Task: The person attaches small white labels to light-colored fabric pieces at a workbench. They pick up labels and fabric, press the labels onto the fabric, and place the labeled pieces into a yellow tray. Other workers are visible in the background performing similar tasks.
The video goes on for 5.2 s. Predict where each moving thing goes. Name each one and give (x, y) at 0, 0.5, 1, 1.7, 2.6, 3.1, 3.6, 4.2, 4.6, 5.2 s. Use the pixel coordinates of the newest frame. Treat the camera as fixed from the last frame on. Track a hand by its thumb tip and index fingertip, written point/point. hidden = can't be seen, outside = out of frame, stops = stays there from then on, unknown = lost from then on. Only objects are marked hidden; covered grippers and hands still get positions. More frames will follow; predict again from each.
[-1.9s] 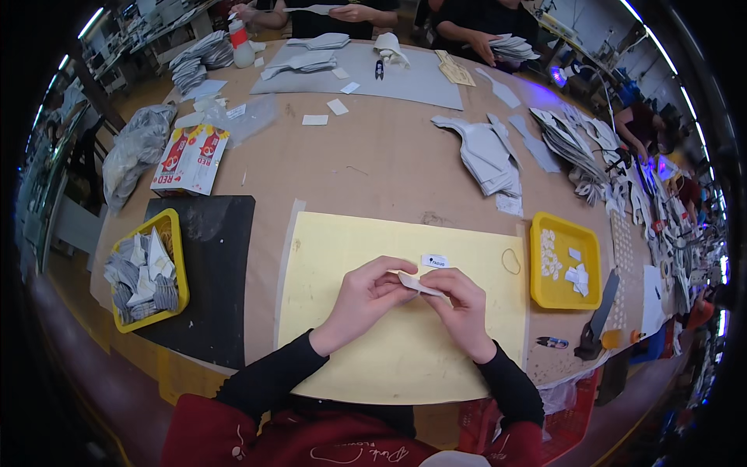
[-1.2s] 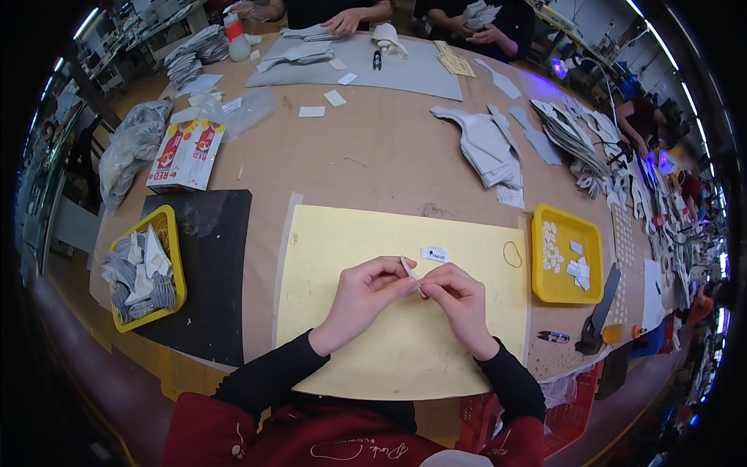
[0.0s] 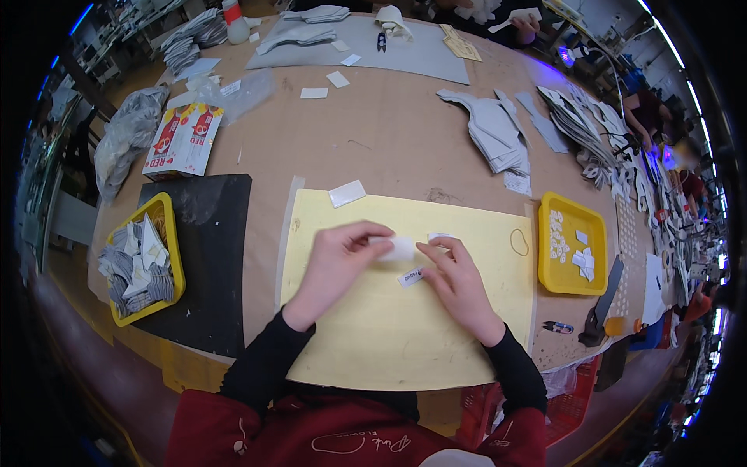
white logo label: (411, 277) (445, 259) (438, 267) (415, 273) (408, 275) (409, 276) (419, 271) (426, 268) (421, 268) (419, 274)
white backing paper: (397, 248) (409, 260) (421, 257) (408, 271) (403, 274) (403, 275) (416, 269) (422, 268) (419, 267) (416, 274)
left hand: (389, 244)/(389, 236) (402, 256)/(408, 248) (413, 268)/(418, 256) (403, 268)/(401, 256) (394, 275)/(392, 267) (399, 279)/(393, 259) (415, 279)/(411, 270) (407, 263)/(417, 259) (407, 264)/(416, 259) (409, 270)/(412, 273)
right hand: (428, 269)/(425, 257) (455, 259)/(451, 253) (448, 270)/(444, 257) (431, 273)/(426, 266) (420, 278)/(420, 274) (432, 271)/(431, 267) (425, 278)/(424, 272) (439, 267)/(432, 262) (432, 272)/(433, 256) (417, 287)/(418, 266)

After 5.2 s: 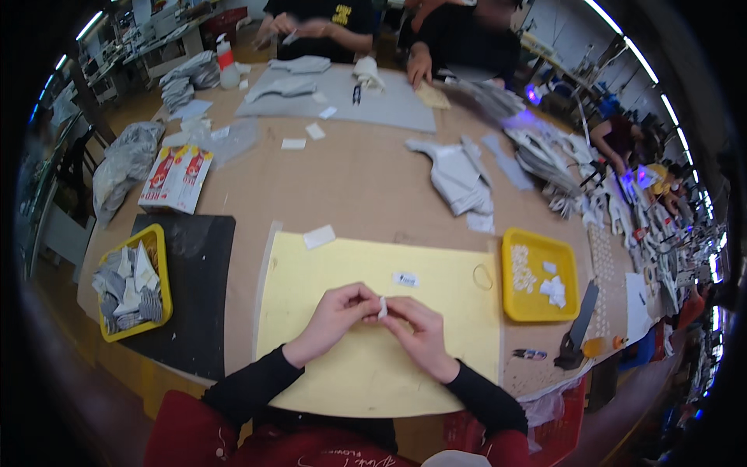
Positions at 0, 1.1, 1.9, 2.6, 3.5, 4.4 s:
white logo label: (383, 308) (448, 256) (443, 263) stops
white logo label: (405, 279) (405, 279) (398, 295) (379, 310) (379, 305) (376, 313)
white logo label: hidden hidden hidden (376, 302) (318, 272) (318, 272)
left hand: (375, 304)/(378, 307) (365, 290)/(365, 281) (375, 302)/(374, 289) (371, 298)/(375, 298) (378, 358)/(375, 317) (378, 368)/(373, 329)
right hand: (383, 320)/(383, 301) (421, 285)/(425, 267) (404, 300)/(410, 294) (391, 320)/(391, 316) (396, 306)/(393, 303) (389, 317)/(387, 315)

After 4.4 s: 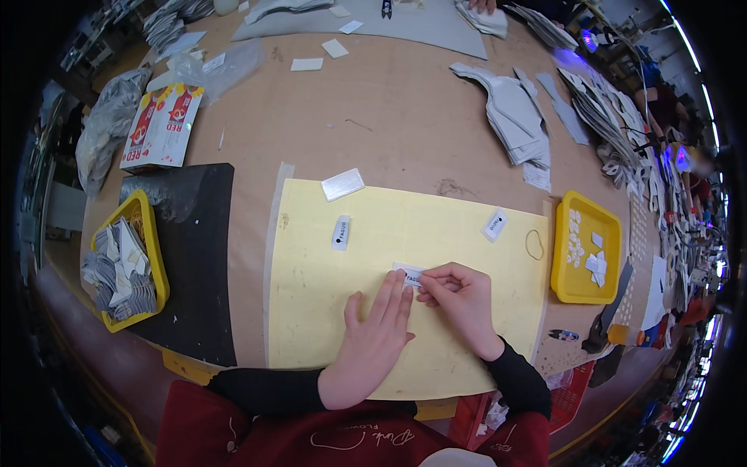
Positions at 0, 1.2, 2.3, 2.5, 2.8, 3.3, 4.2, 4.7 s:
white logo label: (411, 277) (411, 272) (422, 272) (425, 266) (417, 276) (415, 286) (458, 242) (493, 221)
white backing paper: (402, 271) (407, 270) (419, 271) (422, 265) (416, 275) (414, 285) (424, 265) (412, 284)
left hand: (407, 336)/(404, 293) (403, 280)/(402, 260) (409, 274)/(415, 263) (406, 267)/(411, 254) (411, 278)/(416, 266) (411, 289)/(412, 277) (402, 271)/(404, 255) (401, 285)/(398, 275)
right hand: (424, 279)/(422, 276) (422, 283)/(430, 250) (434, 269)/(426, 263) (438, 271)/(448, 253) (427, 284)/(427, 268) (424, 294)/(418, 278) (480, 246)/(475, 244) (479, 246)/(487, 237)

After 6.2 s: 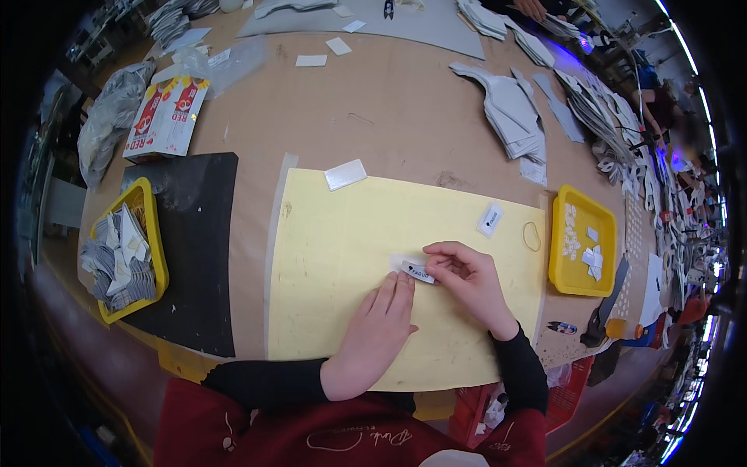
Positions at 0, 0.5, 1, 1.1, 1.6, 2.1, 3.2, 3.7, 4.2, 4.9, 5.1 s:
white logo label: (418, 272) (411, 269) (411, 270) (411, 269) (411, 269) (412, 270) (420, 277) (424, 257) (416, 270) (496, 225) (477, 232)
white backing paper: (403, 265) (401, 265) (401, 262) (401, 262) (401, 263) (407, 266) (421, 287) (423, 257) (415, 271) (338, 181) (340, 178)
left hand: (411, 328)/(408, 283) (412, 329)/(406, 287) (401, 319)/(404, 286) (396, 316)/(405, 284) (396, 312)/(405, 281) (412, 308)/(424, 268) (408, 270)/(409, 266) (403, 261)/(407, 256) (413, 273)/(407, 267) (326, 182)/(320, 166) (332, 186)/(323, 164)
right hand: (431, 268)/(424, 252) (422, 267)/(423, 260) (421, 268)/(422, 262) (424, 266)/(425, 259) (423, 266)/(427, 260) (436, 266)/(438, 253) (425, 278)/(422, 272) (429, 275)/(433, 259) (416, 288)/(417, 265) (493, 227)/(497, 219) (486, 228)/(492, 213)

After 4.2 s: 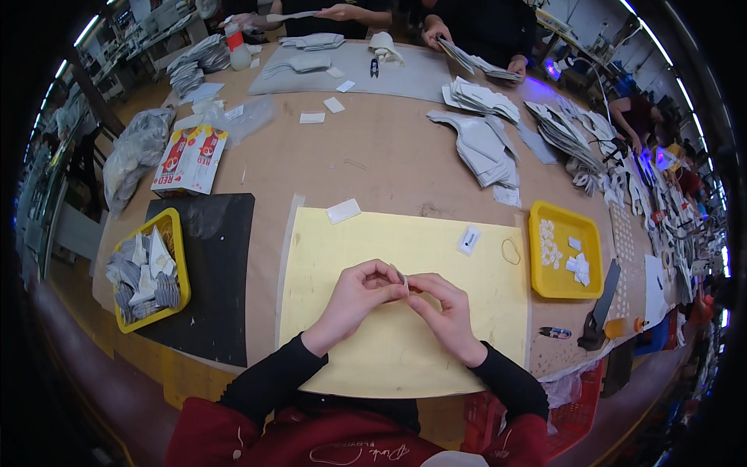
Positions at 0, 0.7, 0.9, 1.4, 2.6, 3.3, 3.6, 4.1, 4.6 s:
white logo label: (469, 239) (469, 239) (469, 239) (465, 240) (459, 225) (450, 221) stops
white logo label: (404, 283) (474, 244) (459, 253) (455, 256) (439, 234) (440, 235) (441, 240) stops
white backing paper: (343, 210) (343, 210) (346, 207) (357, 223) (359, 132) stops
white backing paper: (403, 283) (338, 220) (340, 217) (350, 224) (328, 117) stops
light gray fabric piece with slot: hidden hidden hidden hidden hidden (553, 161) (561, 137) (410, 202) (423, 198)
left hand: (402, 286)/(397, 282) (328, 220)/(323, 208) (333, 224)/(325, 205) (347, 230)/(342, 218) (439, 245)/(441, 242) (439, 244)/(442, 243) (441, 248)/(435, 239) (391, 183)/(415, 188) (397, 180)/(421, 182)
right hand: (406, 300)/(406, 281) (473, 247)/(475, 240) (467, 249)/(472, 236) (460, 254)/(470, 226) (528, 155)/(536, 142) (563, 156)/(565, 154) (579, 141)/(577, 142) (496, 146)/(498, 135) (530, 176)/(537, 178)

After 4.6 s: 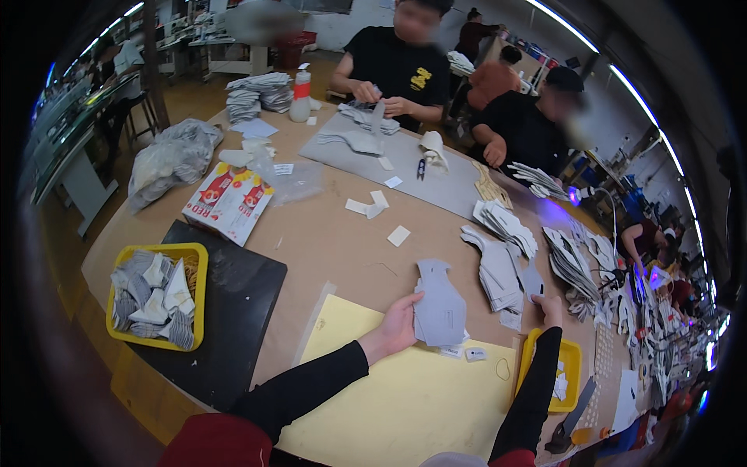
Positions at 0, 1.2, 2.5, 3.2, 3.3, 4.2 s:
light gray fabric piece with slot: (439, 309) (395, 232) (381, 294) (356, 280) (356, 282) (401, 381)
gray fabric piece: (532, 280) (534, 280) (444, 268) (446, 269) (442, 281) (442, 281)
left hand: (421, 289)/(440, 293) (354, 224)/(374, 215) (368, 303)/(374, 277) (335, 278)/(352, 266) (345, 285)/(358, 272) (393, 402)/(407, 392)
right hand: (531, 297)/(536, 298) (530, 292)/(530, 293) (467, 280)/(466, 269) (468, 281)/(466, 275) (472, 305)/(478, 294) (482, 354)/(473, 344)

